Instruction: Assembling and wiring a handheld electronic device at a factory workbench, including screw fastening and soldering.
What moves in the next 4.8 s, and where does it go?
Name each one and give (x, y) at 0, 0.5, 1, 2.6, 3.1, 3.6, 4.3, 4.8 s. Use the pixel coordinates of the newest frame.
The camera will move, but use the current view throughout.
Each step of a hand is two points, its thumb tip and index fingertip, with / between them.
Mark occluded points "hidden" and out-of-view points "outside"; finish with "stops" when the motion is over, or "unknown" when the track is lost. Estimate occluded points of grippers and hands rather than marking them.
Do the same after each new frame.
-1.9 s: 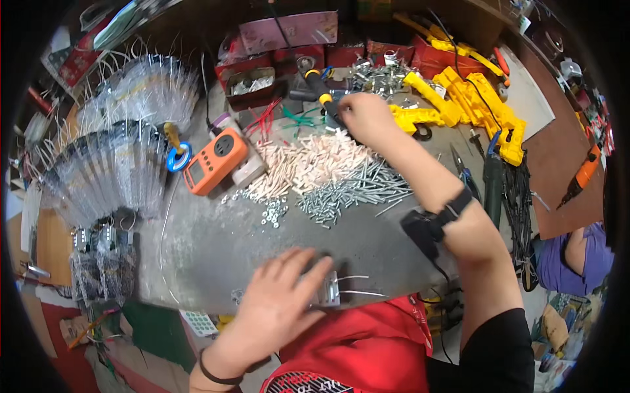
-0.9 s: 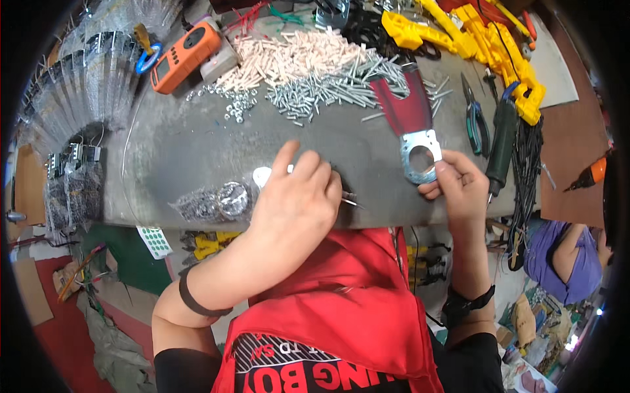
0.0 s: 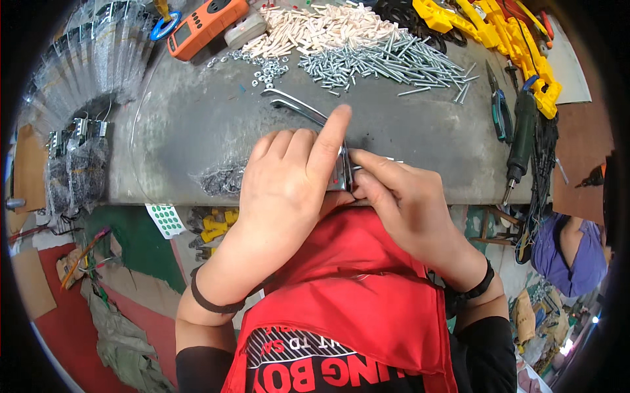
bubble-wrapped metal heating plate: (234, 180) (234, 178) (231, 181) (239, 170) (297, 151) (311, 145) (322, 158) (322, 158)
forked metal stand bracket: (313, 113) (309, 118) (307, 115) (313, 102) (317, 93) (324, 89) (341, 77) (341, 77)
yellow plastic handle shell: (448, 20) (448, 20) (448, 20) (448, 20) (448, 20) (448, 20) (408, 141) (347, 168)
black gasket ring: hidden hidden (485, 68) (343, 163) (348, 146) (354, 140) hidden hidden
left hand: (345, 194)/(345, 112) (335, 200)/(338, 146) (336, 192)/(333, 138) (335, 200)/(339, 119) (330, 195)/(329, 113) (321, 186)/(321, 110) (363, 224)/(344, 122) (343, 255)/(300, 184)
right hand: (363, 183)/(356, 156) (437, 125)/(437, 120) (474, 66)/(476, 56) unknown

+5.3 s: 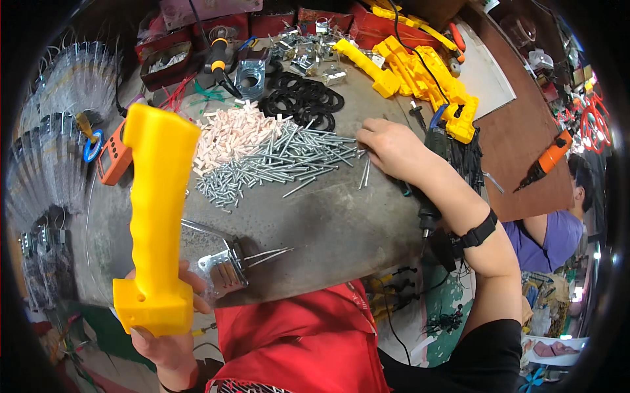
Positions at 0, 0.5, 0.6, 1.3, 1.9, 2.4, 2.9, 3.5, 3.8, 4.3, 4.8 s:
bubble-wrapped metal heating plate: (212, 275) (212, 275) (212, 275) (212, 275) (212, 275) (162, 290) (220, 275) (164, 293) (164, 294) (169, 294) (170, 291)
forked metal stand bracket: (212, 233) hidden hidden hidden hidden (236, 257) (204, 228) (210, 220) stops
yellow plastic handle shell: (157, 231) (225, 177) (223, 173) (223, 182) (257, 220) (297, 230) (288, 245) (298, 234) (302, 229) (308, 235) (295, 235)
pair of long silver screws: hidden (286, 207) (249, 220) (191, 251) (202, 264) (256, 263) (288, 248) hidden hidden hidden hidden
black gasket ring: (239, 263) (239, 263) (239, 263) (239, 263) hidden hidden (242, 265) (250, 259) (251, 256) (254, 258) hidden
left hand: (132, 328)/(147, 253) (207, 271)/(189, 223) (206, 269)/(192, 218) (201, 264)/(159, 217) (238, 287)/(210, 211) (256, 277)/(246, 204) (248, 291)/(218, 249) (253, 289)/(231, 248) (254, 290)/(233, 247) (253, 286)/(232, 248) (255, 288)/(234, 239)
right hand: (374, 147)/(366, 137) (291, 199)/(284, 169) (259, 213)/(256, 188) (215, 237)/(205, 216) (306, 215)/(252, 189) (317, 238)/(296, 212) (301, 251)/(290, 231) (303, 256)/(297, 228) (302, 251)/(298, 222) (303, 266)/(297, 234) (276, 276)/(287, 231)

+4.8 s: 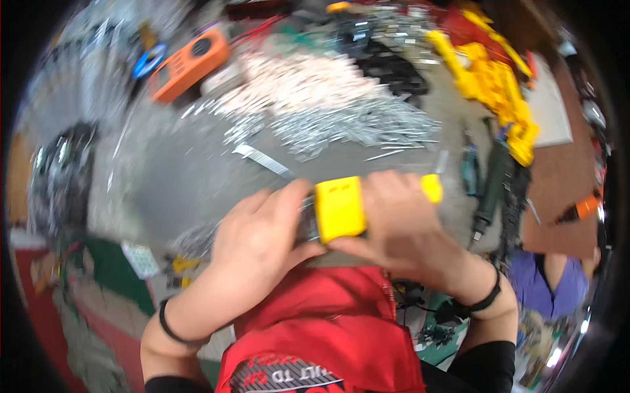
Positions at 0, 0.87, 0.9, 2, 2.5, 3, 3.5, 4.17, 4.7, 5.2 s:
bubble-wrapped metal heating plate: (205, 239) (196, 244) (196, 243) (194, 239) (196, 235) (202, 242) (246, 238) (246, 238) (246, 238) (196, 247)
forked metal stand bracket: (273, 165) (252, 181) (256, 180) (252, 175) (256, 172) (265, 177) (278, 175) (278, 175) (278, 175) (271, 169)
yellow plastic handle shell: (354, 204) (351, 212) (355, 212) (346, 215) (350, 217) (361, 218) (364, 210) stops
dark green electric screwdriver: (492, 185) (489, 176) (492, 173) (455, 175) (456, 177) (448, 180) (443, 181) (446, 182) (446, 180) (455, 177)
left hand: (310, 252)/(307, 192) (298, 262)/(299, 192) (303, 260)/(302, 189) (300, 256)/(301, 184) (303, 254)/(307, 180) (313, 257)/(317, 185) (174, 143)/(179, 121) (205, 143)/(200, 133) (196, 140)/(192, 136) (284, 218)/(282, 208)
right hand: (336, 243)/(359, 197) (472, 186)/(494, 171) (479, 184)/(497, 171) (502, 163)/(476, 145) (501, 165)/(475, 147) (492, 163)/(465, 143) (489, 164)/(469, 146) (491, 165)/(471, 147) (494, 166)/(472, 146) (502, 161)/(479, 144)

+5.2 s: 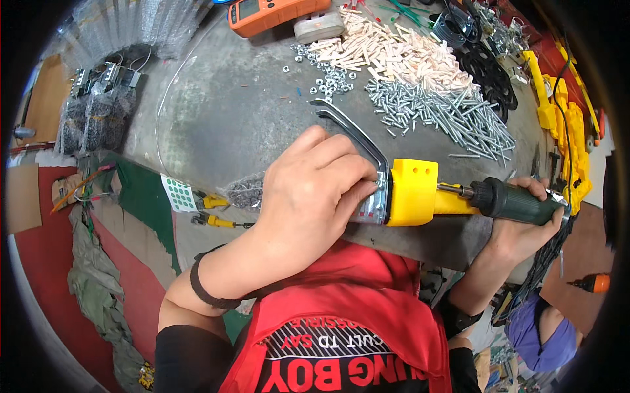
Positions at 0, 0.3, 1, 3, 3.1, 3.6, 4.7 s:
bubble-wrapped metal heating plate: (251, 192) (255, 192) (250, 189) (240, 179) (238, 182) (308, 189) (321, 171)
forked metal stand bracket: (354, 132) (353, 130) (350, 137) (341, 126) (340, 127) (362, 137) (346, 125)
yellow plastic handle shell: (433, 198) (434, 196) (424, 204) (419, 195) (419, 193) (434, 200) (418, 199)
dark green electric screwdriver: (517, 203) (522, 198) (508, 203) (498, 230) (504, 229) (506, 233) (498, 236)
left hand: (360, 187)/(365, 176) (365, 184)/(368, 175) (356, 190)/(367, 179) (363, 225)/(371, 171) (364, 227)/(373, 172) (281, 75)/(283, 68) (349, 217)/(359, 212)
right hand: (559, 207)/(546, 181) (567, 202)/(552, 177) (558, 202)/(540, 179) (549, 233)/(537, 209) (549, 233)/(536, 207) (546, 239)/(538, 209) (548, 245)/(534, 217)

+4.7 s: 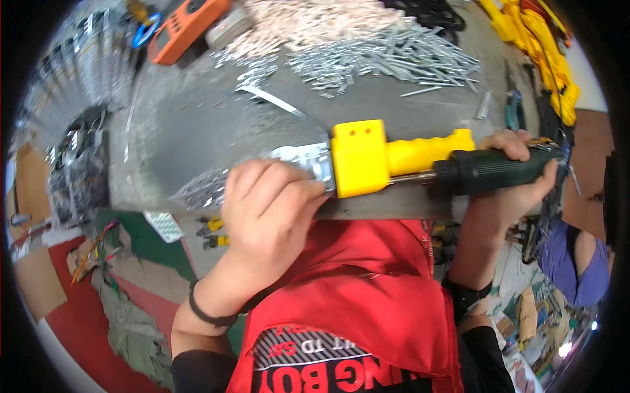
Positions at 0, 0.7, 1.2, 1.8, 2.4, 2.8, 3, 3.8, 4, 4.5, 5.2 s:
bubble-wrapped metal heating plate: (281, 162) (263, 163) (261, 164) (236, 182) (259, 172) (279, 180) (282, 183) (268, 168) (264, 172) (254, 166) (195, 159)
forked metal stand bracket: (290, 109) (273, 118) (258, 119) (295, 117) (285, 120) (291, 122) (295, 122) (298, 226) (301, 230) (297, 228) (244, 241)
yellow plastic handle shell: (394, 157) (372, 157) (357, 155) (393, 161) (394, 167) (396, 164) (398, 165) (365, 160) (368, 162) (360, 156) (271, 137)
dark green electric screwdriver: (494, 170) (491, 167) (480, 165) (492, 179) (483, 198) (558, 160) (542, 135) stops
red-wired indicator light: hidden hidden hidden hidden hidden hidden hidden hidden hidden outside (209, 202)
left hand: (313, 198)/(314, 190) (295, 199)/(295, 193) (291, 194)/(295, 190) (307, 205)/(315, 195) (307, 219)/(318, 196) (275, 218)/(275, 175) (274, 216)/(269, 155) (277, 208)/(273, 144) (278, 210)/(276, 149) (276, 208)/(271, 144) (233, 209)/(254, 177)
right hand: (553, 164)/(526, 137) (541, 170)/(509, 139) (530, 160)/(494, 130) (548, 173)/(526, 152) (545, 190)/(522, 172) (562, 141)/(550, 123) (542, 161)/(555, 141) outside outside outside (272, 239)/(264, 222)

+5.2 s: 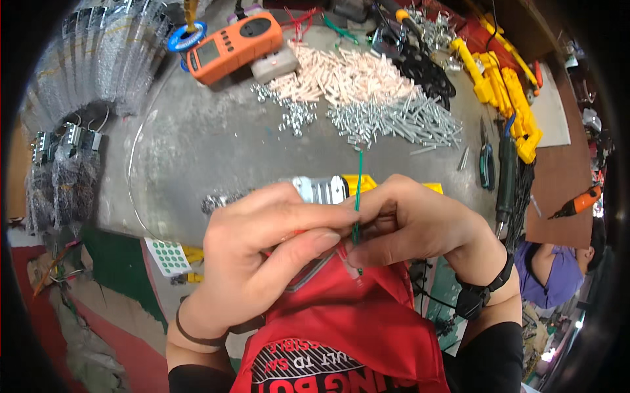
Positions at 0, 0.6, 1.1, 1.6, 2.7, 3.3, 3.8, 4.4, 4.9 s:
bubble-wrapped metal heating plate: (281, 192) (303, 216) (228, 208) (227, 213) (225, 216) (224, 214) (224, 209) stops
forked metal stand bracket: (315, 270) (318, 263) (324, 262) (333, 265) (341, 262) (339, 261) (334, 264) (323, 264) (321, 264)
yellow plastic handle shell: (366, 185) (386, 205) (380, 202) (380, 199) (371, 195) (372, 198) (377, 199) (383, 201) (384, 199)
green-wired indicator light: (358, 211) (430, 210) (401, 242) (406, 260) (419, 225) (424, 230) (428, 224) (417, 234) (368, 264)
red-wired indicator light: (293, 234) (419, 208) hidden hidden (415, 218) (418, 218) (412, 221) (399, 193) (409, 196)
left hand: (325, 240)/(342, 214) (309, 235)/(318, 186) (315, 236)/(335, 184) (319, 241)/(334, 189) (324, 233)/(333, 189) (320, 231)/(331, 189) (319, 232)/(333, 185) (318, 232)/(330, 184) (316, 234)/(328, 184)
right hand: (349, 265)/(332, 252) (390, 231)/(389, 224) (375, 234)/(379, 225) (378, 242)/(379, 232) (378, 241)/(387, 236) (383, 239)/(381, 232) (394, 226)/(392, 219) (385, 233)/(375, 219) (366, 235)/(364, 227)

